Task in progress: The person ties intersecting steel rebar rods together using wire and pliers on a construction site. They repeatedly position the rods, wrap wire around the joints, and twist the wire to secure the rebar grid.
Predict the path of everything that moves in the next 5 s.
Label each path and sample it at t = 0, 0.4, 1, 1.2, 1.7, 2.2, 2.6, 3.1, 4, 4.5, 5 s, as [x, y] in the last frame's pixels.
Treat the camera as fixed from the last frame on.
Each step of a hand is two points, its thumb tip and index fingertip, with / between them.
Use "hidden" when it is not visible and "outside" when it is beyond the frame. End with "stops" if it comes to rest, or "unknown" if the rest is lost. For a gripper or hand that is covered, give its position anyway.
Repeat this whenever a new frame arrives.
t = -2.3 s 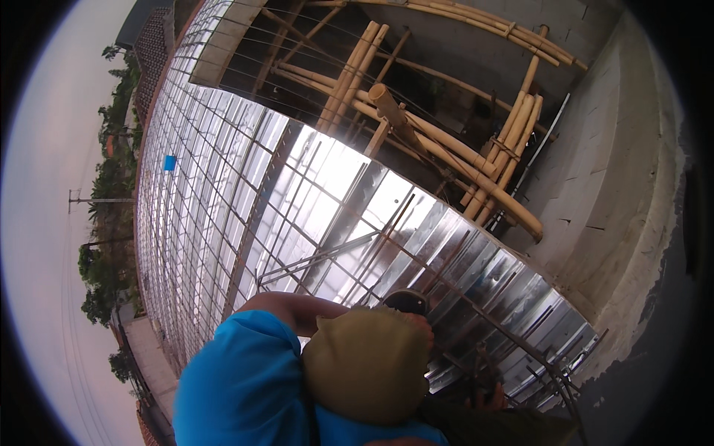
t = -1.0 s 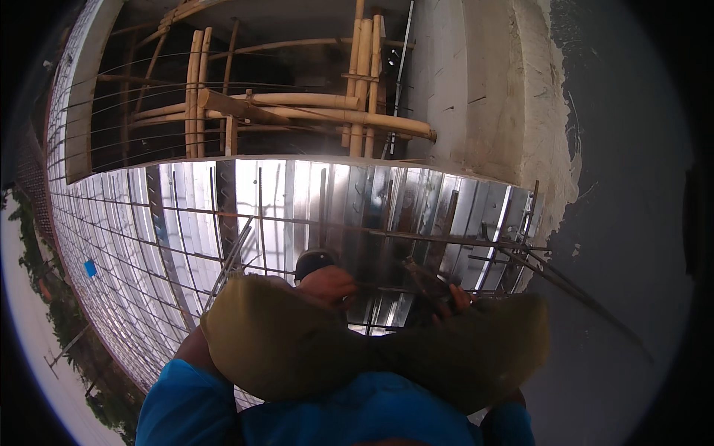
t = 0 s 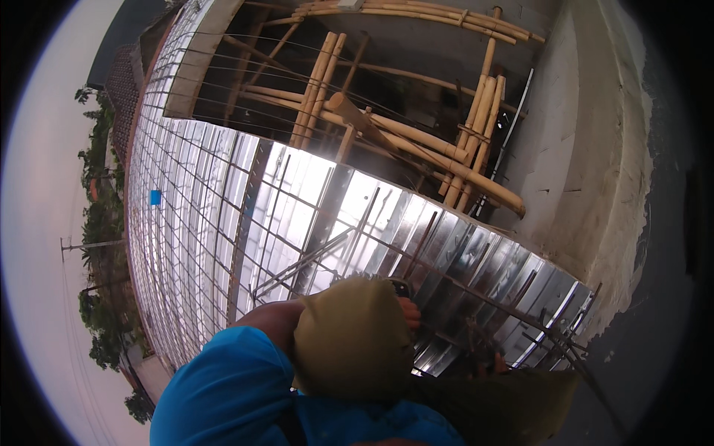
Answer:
left hand: [411, 331]/[407, 325] [413, 330]/[409, 325] [414, 332]/[408, 325] [414, 332]/[410, 324] [417, 329]/[415, 321] [417, 331]/[416, 323] [415, 332]/[414, 325] [411, 334]/[411, 326] [408, 334]/[410, 326] [404, 333]/[406, 326] [374, 305]/[371, 302]
right hand: [471, 377]/[481, 363] [471, 377]/[480, 363] [471, 375]/[478, 360] [472, 374]/[479, 359] [479, 354]/[486, 339] [481, 353]/[487, 338] [478, 356]/[485, 342] [476, 358]/[482, 344] [470, 370]/[478, 358] [467, 376]/[476, 366] [482, 377]/[487, 371]

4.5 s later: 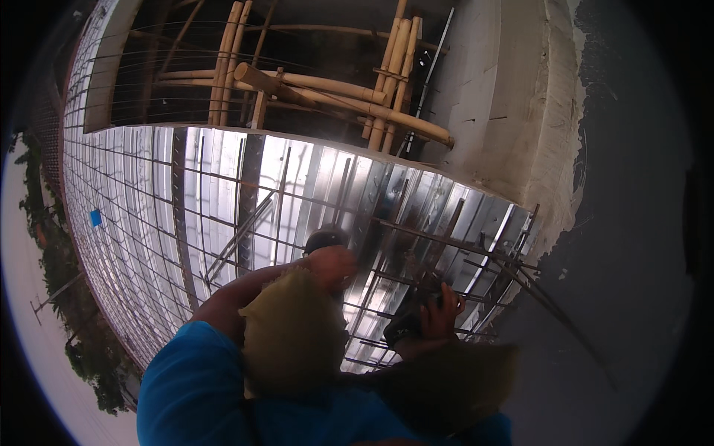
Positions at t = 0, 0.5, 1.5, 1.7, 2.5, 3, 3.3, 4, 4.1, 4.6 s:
steel tie-wire pliers: [427, 290] [426, 279] [308, 414] [192, 401] [179, 395] [183, 381] [170, 363] [129, 317] [125, 312] [110, 313]
left hand: [349, 280]/[349, 274] [312, 260]/[310, 259] [297, 412]/[305, 412] [209, 416]/[216, 415] [173, 405]/[189, 390] [213, 324]/[209, 321] [218, 346]/[225, 350] [158, 366]/[163, 365] [138, 335]/[141, 334] [111, 291]/[115, 290]
right hand: [423, 309]/[429, 298] [435, 308]/[439, 301] outside/[387, 441] outside/[444, 443] [194, 419]/[192, 403] [186, 386]/[188, 388] [176, 372]/[176, 375] [135, 326]/[136, 326] [131, 323]/[132, 325] [115, 326]/[116, 326]

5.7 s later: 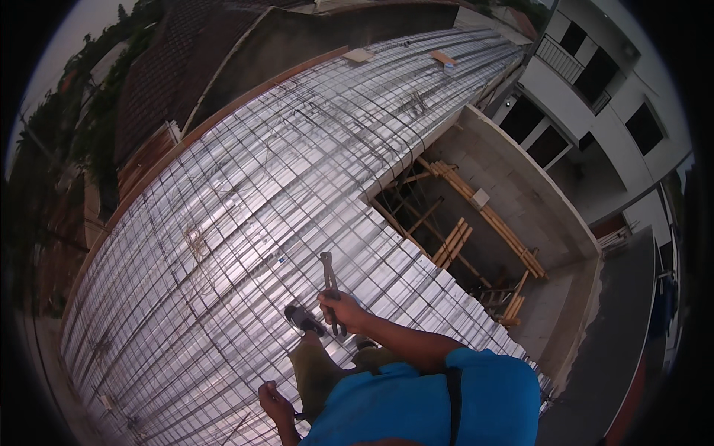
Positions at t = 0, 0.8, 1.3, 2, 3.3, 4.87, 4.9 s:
steel tie-wire pliers: [331, 287] [236, 183] [264, 112] [296, 57] [355, 9] outside outside
thin tie wire: hidden [233, 195] [244, 127] [278, 77] [344, 20] [390, 1] [391, 1]
left hand: [268, 385]/[273, 386] [225, 184]/[233, 188] [233, 123]/[238, 128] [269, 79]/[271, 83] [340, 19]/[338, 24] outside/[389, 2] outside/[390, 2]
right hand: [319, 296]/[320, 301] [233, 200]/[235, 205] [259, 129]/[258, 130] [290, 72]/[291, 72] [345, 17]/[349, 20] [392, 1]/[392, 3] [393, 1]/[393, 3]

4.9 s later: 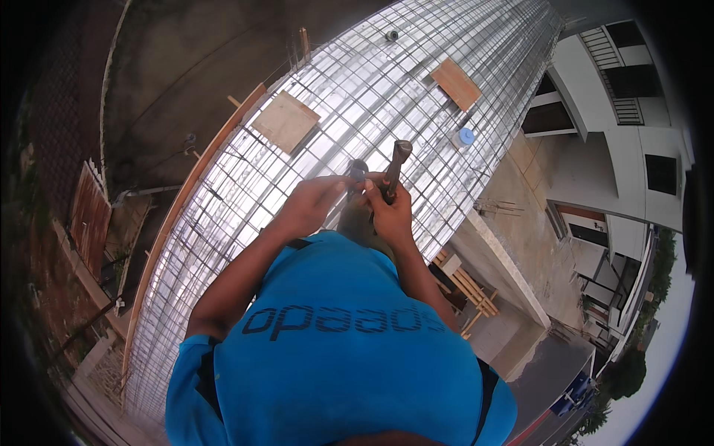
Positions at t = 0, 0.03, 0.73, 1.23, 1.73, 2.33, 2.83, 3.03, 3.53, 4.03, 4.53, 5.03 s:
steel tie-wire pliers: [392, 174] [398, 163] [433, 59] [410, 10] outside outside [349, 16] [336, 36] [342, 63] [343, 56] stops
thin tie wire: [355, 187] [360, 178] [407, 88] [399, 35] [372, 20] [367, 14] [349, 52] [341, 56] [325, 63] [315, 68] [316, 72] [317, 76]
left hand: [342, 186]/[352, 186] [346, 177]/[355, 177] [403, 82]/[400, 96] [397, 31]/[395, 45] [368, 19]/[370, 23] [367, 13]/[364, 16] [346, 58]/[346, 59] [317, 145]/[318, 148] [313, 81]/[316, 85] [313, 70]/[316, 75] [316, 72]/[317, 78] [296, 95]/[291, 100]
right hand: [367, 183]/[365, 178] [371, 173]/[369, 169] [413, 84]/[408, 83] [404, 31]/[402, 36] [376, 15]/[376, 20] [370, 11]/[371, 14] [352, 29]/[350, 31] [344, 47]/[343, 45] [353, 67]/[348, 62] [318, 65]/[316, 64] [322, 67]/[318, 68] [338, 60]/[340, 60]

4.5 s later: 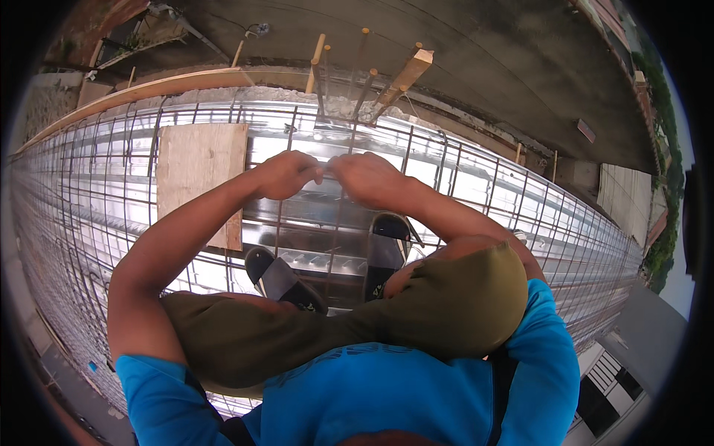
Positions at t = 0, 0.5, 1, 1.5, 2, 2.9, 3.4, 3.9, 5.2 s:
thin tie wire: [325, 171] [318, 177] [261, 189] [336, 175] [343, 140] [362, 119] [364, 119] [370, 119] [349, 123]
left hand: [322, 171]/[313, 181] [238, 169]/[218, 170] [180, 191]/[171, 175] [338, 178]/[339, 158] [320, 139]/[318, 140] [346, 118]/[346, 113] [350, 118]/[356, 114] [365, 115]/[358, 120] [344, 118]/[343, 116]
right hand: [347, 177]/[339, 168] [400, 192]/[403, 192] [349, 202]/[355, 206] [341, 177]/[343, 187] [371, 139]/[374, 138] [382, 102]/[369, 97] [381, 124]/[374, 112] [387, 126]/[389, 116] [362, 142]/[359, 136]

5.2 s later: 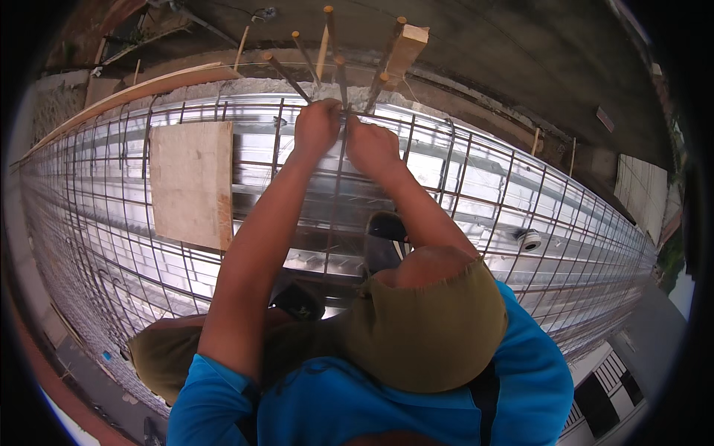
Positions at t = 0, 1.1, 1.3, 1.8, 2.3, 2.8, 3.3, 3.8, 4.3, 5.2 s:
left hand: [337, 108]/[338, 105] [343, 115]/[334, 109] [332, 118]/[325, 113] [337, 121]/[330, 119] [338, 117]/[335, 118] [338, 115]/[343, 108] [339, 110]/[340, 117] stops
right hand: [358, 134]/[356, 127] [357, 141]/[353, 136] [355, 137]/[345, 130] [355, 133]/[354, 130] [370, 90]/[357, 101] [355, 81]/[347, 100] [345, 84]/[341, 104] [348, 88]/[342, 103] [353, 91]/[344, 98] [347, 90]/[349, 101]

